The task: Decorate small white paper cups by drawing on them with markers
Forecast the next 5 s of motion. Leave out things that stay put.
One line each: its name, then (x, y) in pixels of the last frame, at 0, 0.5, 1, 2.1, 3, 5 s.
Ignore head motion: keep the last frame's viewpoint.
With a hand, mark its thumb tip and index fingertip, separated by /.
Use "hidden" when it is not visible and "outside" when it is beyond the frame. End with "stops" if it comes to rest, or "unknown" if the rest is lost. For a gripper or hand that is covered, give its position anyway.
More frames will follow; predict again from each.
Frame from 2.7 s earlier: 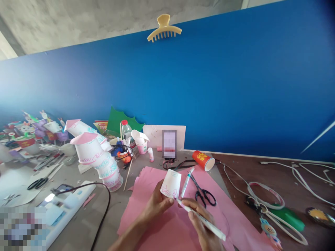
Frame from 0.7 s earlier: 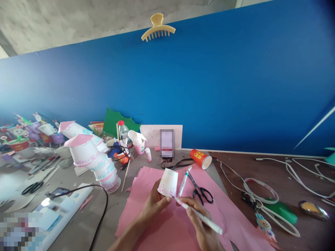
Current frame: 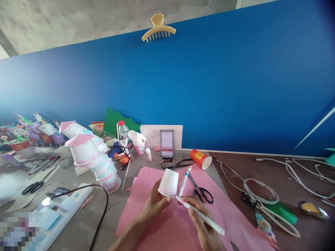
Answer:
white marker with pink tip: (200, 215) (197, 217) (197, 218) (203, 212) (196, 215) (191, 215)
left hand: (172, 197)/(171, 177) (172, 198)/(171, 178) (173, 198)/(171, 177) (169, 192)/(170, 177) (170, 196)/(171, 177) (170, 197)/(165, 180)
right hand: (190, 206)/(182, 202) (188, 210)/(180, 202) (186, 211)/(180, 201) (194, 201)/(187, 193) (185, 209)/(185, 190) (187, 214)/(180, 200)

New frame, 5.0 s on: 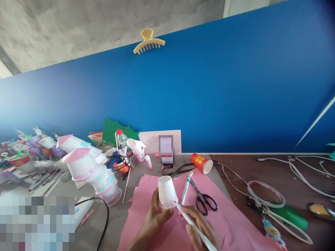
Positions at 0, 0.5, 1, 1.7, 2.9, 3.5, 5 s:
small white paper cup with pink drawings: (167, 192) (162, 189) (159, 188) (165, 191) (172, 184) stops
white marker with pink tip: (195, 227) (193, 221) (191, 214) (194, 178) (198, 196) (207, 192) (202, 197)
white marker with teal band: (186, 190) (186, 190) (186, 190) (186, 190) (190, 206) (202, 224) (166, 190)
left hand: (172, 208)/(167, 189) (166, 202)/(162, 186) (166, 198)/(160, 182) (170, 204)/(165, 187) (163, 200)/(155, 183) outside/(198, 239) (163, 197)/(165, 194)
right hand: (190, 226)/(182, 210) (186, 217)/(186, 197) (190, 215)/(180, 197) (194, 177)/(186, 174) (197, 194)/(187, 189) (204, 196)/(195, 184) (193, 198)/(190, 191)

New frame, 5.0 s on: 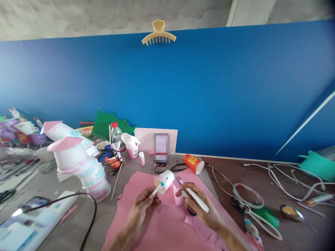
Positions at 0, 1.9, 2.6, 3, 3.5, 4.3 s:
white marker with pink tip: (194, 196) (198, 220) (190, 227) (191, 228) (194, 238) (178, 181)
white marker with teal band: (159, 187) (145, 191) (148, 195) (150, 197) (151, 201) (156, 197)
small translucent marker cap: (167, 177) (160, 201) (163, 206) (166, 211) (167, 216) (179, 171)
left hand: (156, 194)/(157, 191) (159, 198)/(160, 198) (162, 202)/(163, 205) (163, 205)/(165, 210) (164, 211)/(166, 218) (167, 208)/(169, 209)
right hand: (186, 196)/(182, 189) (192, 213)/(181, 207) (180, 218)/(173, 214) (180, 218)/(171, 213) (188, 231)/(172, 225) (187, 199)/(177, 184)

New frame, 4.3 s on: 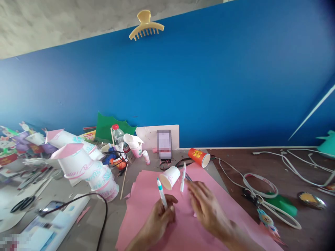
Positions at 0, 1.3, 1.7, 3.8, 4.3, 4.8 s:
small white paper cup with pink drawings: (170, 178) (170, 178) (171, 183) (166, 190) stops
white marker with teal band: (162, 195) (185, 183) (184, 190) (192, 210) (195, 212) (196, 214)
left hand: (174, 205)/(177, 205) (168, 194)/(162, 177) (158, 185)/(165, 179) (169, 205)/(173, 193) (172, 203)/(175, 192) (173, 205)/(176, 192)
right hand: (193, 194)/(182, 180) (187, 194)/(178, 182) (187, 201)/(178, 193) (197, 213)/(183, 204) (189, 207)/(184, 206) (186, 206)/(182, 207)

